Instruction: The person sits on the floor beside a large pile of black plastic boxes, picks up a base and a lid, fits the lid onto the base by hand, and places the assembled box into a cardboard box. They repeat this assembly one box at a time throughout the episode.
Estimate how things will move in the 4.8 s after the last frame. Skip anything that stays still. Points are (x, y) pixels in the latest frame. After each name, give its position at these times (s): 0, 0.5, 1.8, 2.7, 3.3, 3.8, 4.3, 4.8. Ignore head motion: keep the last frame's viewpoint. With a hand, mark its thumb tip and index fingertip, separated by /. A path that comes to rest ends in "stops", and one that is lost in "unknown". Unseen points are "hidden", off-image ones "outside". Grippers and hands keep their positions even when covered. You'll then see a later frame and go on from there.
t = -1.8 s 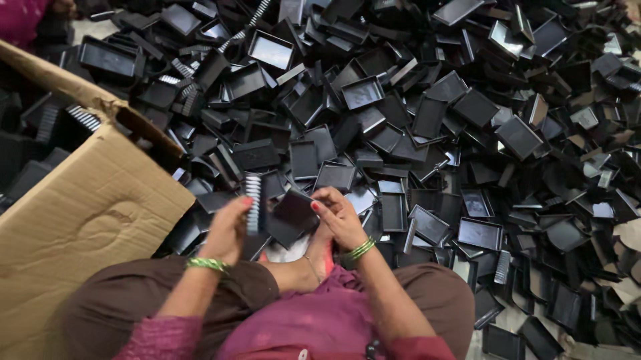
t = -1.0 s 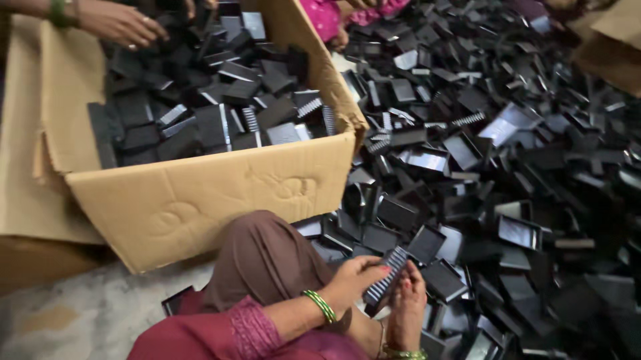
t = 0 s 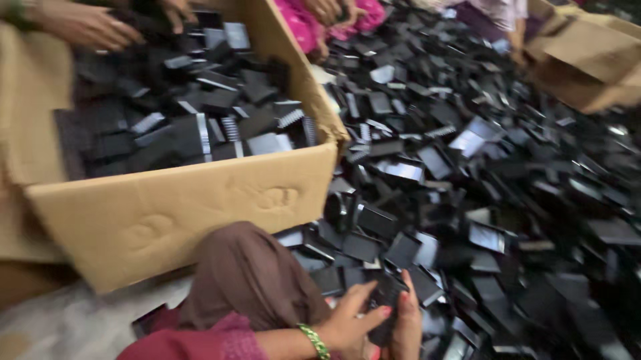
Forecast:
black ribbed plastic base: hidden hidden hidden hidden (330, 247) (351, 247) (331, 241) (362, 263)
black plastic lid: hidden hidden hidden (378, 295) (397, 351) (402, 340) (360, 282) (377, 273)
left hand: (387, 316)/(378, 285) (383, 322)/(382, 283) (360, 240)/(351, 229) (359, 266)/(357, 247) (331, 260)/(330, 234) (356, 267)/(350, 235) (334, 257)/(325, 225) (361, 248)/(363, 251)
right hand: (406, 295)/(403, 274) (403, 303)/(408, 278) (425, 290)/(416, 284) (365, 303)/(380, 298) outside/(396, 352) (391, 350)/(420, 340) (349, 297)/(377, 277) (362, 281)/(388, 272)

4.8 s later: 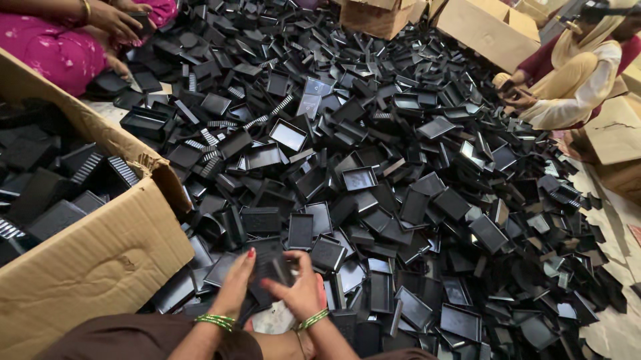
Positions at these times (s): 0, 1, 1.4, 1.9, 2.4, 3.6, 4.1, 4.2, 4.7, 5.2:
black ribbed plastic base: (260, 266) (251, 283) (266, 278) (278, 287) (280, 289) hidden hidden hidden hidden hidden
black plastic lid: (277, 266) (285, 274) (276, 277) (285, 284) (285, 278) hidden hidden hidden hidden hidden
black ribbed plastic base: hidden hidden hidden hidden hidden (281, 313) (286, 323) (282, 316) (292, 359) (292, 343)
black ribbed plastic base: hidden hidden hidden hidden hidden hidden hidden (242, 217) outside (244, 334)
left hand: (250, 254)/(257, 253) (240, 260)/(256, 250) (256, 274)/(262, 252) (269, 277)/(276, 260) (275, 284)/(267, 275) (193, 233)/(175, 225) (264, 242)/(268, 221) (261, 239)/(257, 227) outside outside/(252, 308)
right hand: (266, 284)/(287, 258) (280, 273)/(292, 247) (264, 289)/(284, 251) (294, 273)/(290, 253) (289, 272)/(290, 273) (272, 312)/(277, 292) (293, 327)/(291, 307) (295, 316)/(291, 303) outside/(281, 338) outside/(289, 324)

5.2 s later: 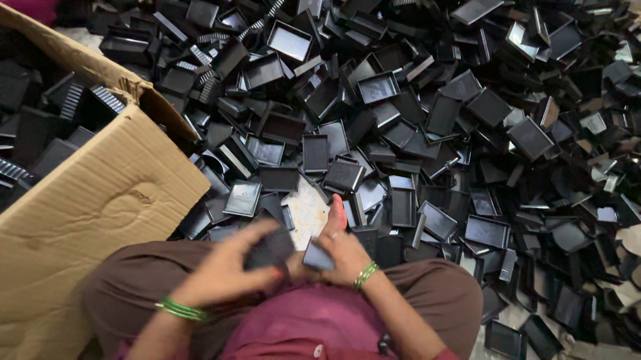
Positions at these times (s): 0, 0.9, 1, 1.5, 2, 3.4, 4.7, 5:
black ribbed plastic base: (268, 251) (223, 211) (223, 211) (242, 208) (239, 215) (246, 215) (261, 219) (278, 211)
black plastic lid: hidden (288, 184) (287, 186) (258, 197) (257, 216) (260, 212) (271, 218) (282, 206)
left hand: (273, 275)/(273, 228) (220, 210)/(215, 191) (221, 210)/(215, 191) (249, 218)/(230, 186) (241, 233)/(227, 189) (253, 243)/(239, 195) (258, 236)/(250, 198) (284, 240)/(271, 212)
right hand: (324, 272)/(314, 240) (287, 203)/(289, 188) (286, 201)/(289, 187) (265, 196)/(275, 184) (256, 219)/(256, 194) (255, 234)/(255, 187) (273, 194)/(269, 193) (292, 184)/(295, 196)

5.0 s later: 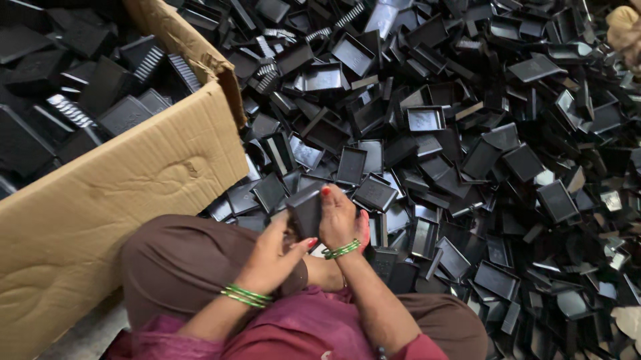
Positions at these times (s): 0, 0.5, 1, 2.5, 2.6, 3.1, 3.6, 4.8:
black ribbed plastic base: (306, 213) (230, 163) hidden hidden hidden hidden hidden hidden
black plastic lid: (311, 209) (231, 157) hidden hidden hidden hidden hidden hidden
black ribbed plastic base: hidden hidden hidden (290, 215) (290, 215) (296, 217) (296, 217) (303, 220)
black plastic lid: hidden hidden (329, 217) (310, 216) (309, 216) (313, 223) (313, 220) (320, 225)
left hand: (308, 243)/(300, 213) (230, 193)/(217, 187) unknown
right hand: (326, 190)/(323, 202) (305, 198)/(298, 198) (325, 210)/(332, 203) (311, 241)/(314, 200) (310, 244)/(315, 201) (312, 247)/(317, 202) (310, 248)/(317, 205) (314, 252)/(321, 206)

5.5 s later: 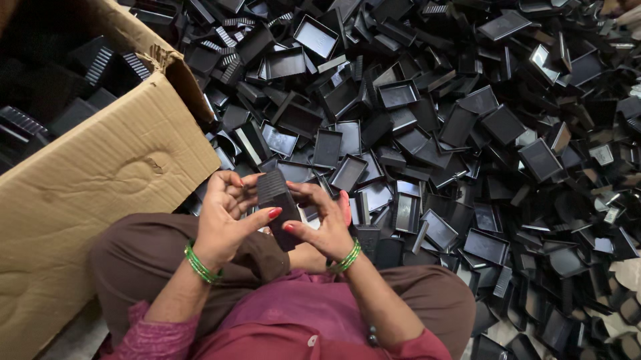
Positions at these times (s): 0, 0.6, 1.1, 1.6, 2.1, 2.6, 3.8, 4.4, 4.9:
black ribbed plastic base: (275, 205) (272, 204) (271, 205) (257, 198) (269, 197) (249, 189) (257, 191) (275, 190) (276, 199)
black plastic lid: (286, 209) (282, 207) (281, 209) (267, 202) (281, 201) (296, 180) hidden hidden hidden
black plastic lid: hidden hidden hidden hidden hidden hidden (331, 138) (292, 197) (292, 204)
left hand: (271, 215)/(242, 184) (267, 205)/(239, 182) (264, 181)/(274, 170) (239, 177)/(249, 169) (247, 184)/(254, 183) (256, 193)/(234, 175) (270, 202)/(255, 177) (275, 206)/(269, 177) (277, 213)/(275, 179)
right hand: (285, 228)/(290, 186) (280, 225)/(286, 183) (273, 226)/(269, 197) (265, 228)/(265, 191) (281, 219)/(280, 191) (308, 180)/(315, 170) (326, 143)/(335, 133) (288, 201)/(284, 170) (287, 220)/(287, 177)

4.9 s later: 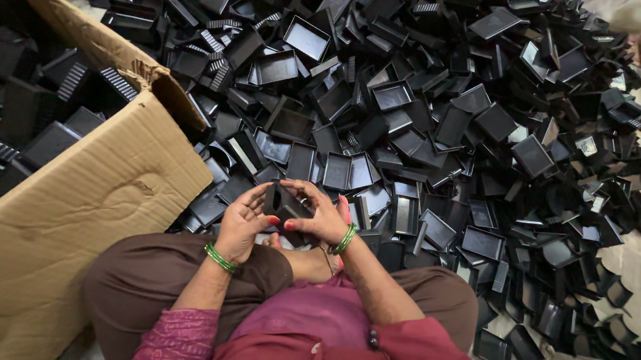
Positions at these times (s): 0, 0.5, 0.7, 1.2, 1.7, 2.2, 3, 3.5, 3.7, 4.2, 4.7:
black ribbed plastic base: (273, 207) (274, 207) (274, 208) (274, 207) (284, 211) (288, 205) hidden hidden hidden hidden hidden
black ribbed plastic base: hidden hidden hidden hidden hidden hidden hidden (265, 179) (266, 182) (252, 190) (219, 169)
black plastic lid: (301, 162) (301, 162) (301, 162) (301, 162) (301, 162) (301, 162) (301, 162) (301, 162) (300, 156) (259, 171) (236, 140)
left hand: (275, 221)/(271, 185) (274, 223)/(271, 189) (273, 224)/(269, 189) (271, 222)/(269, 188) (269, 206)/(277, 193) (294, 217)/(288, 212) (16, 172)/outside (279, 196)/(270, 180) (272, 191)/(262, 179) (247, 162)/(267, 165) (197, 144)/(220, 149)
right hand: (287, 228)/(284, 184) (284, 225)/(282, 183) (282, 230)/(280, 186) (274, 234)/(281, 183) (296, 191)/(293, 191) (309, 190)/(308, 196) (286, 190)/(296, 176) (291, 156)/(320, 137) (291, 159)/(318, 139) (257, 186)/(264, 153) (243, 166)/(244, 154)

